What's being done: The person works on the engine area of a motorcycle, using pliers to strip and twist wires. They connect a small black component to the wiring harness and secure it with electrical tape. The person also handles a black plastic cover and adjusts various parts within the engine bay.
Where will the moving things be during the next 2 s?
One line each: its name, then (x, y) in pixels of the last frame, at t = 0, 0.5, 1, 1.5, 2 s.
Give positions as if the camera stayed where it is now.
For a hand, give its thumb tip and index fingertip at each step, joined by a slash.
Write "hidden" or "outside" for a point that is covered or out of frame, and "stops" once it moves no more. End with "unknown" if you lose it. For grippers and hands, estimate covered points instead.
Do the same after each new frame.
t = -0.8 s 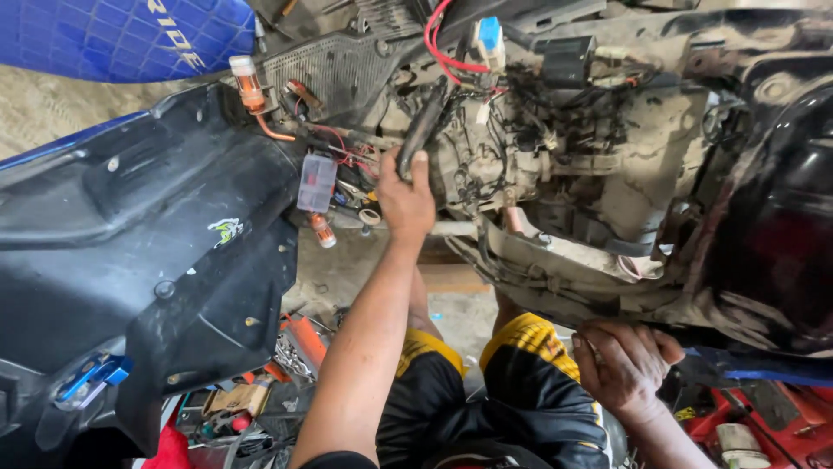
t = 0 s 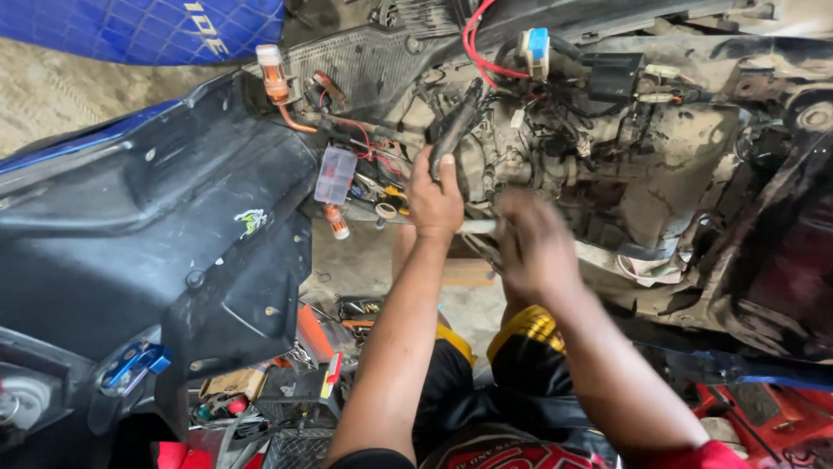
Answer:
right hand: (499, 227)/(495, 209) (492, 156)/(500, 117) (494, 151)/(500, 120) (482, 191)/(481, 159) outside

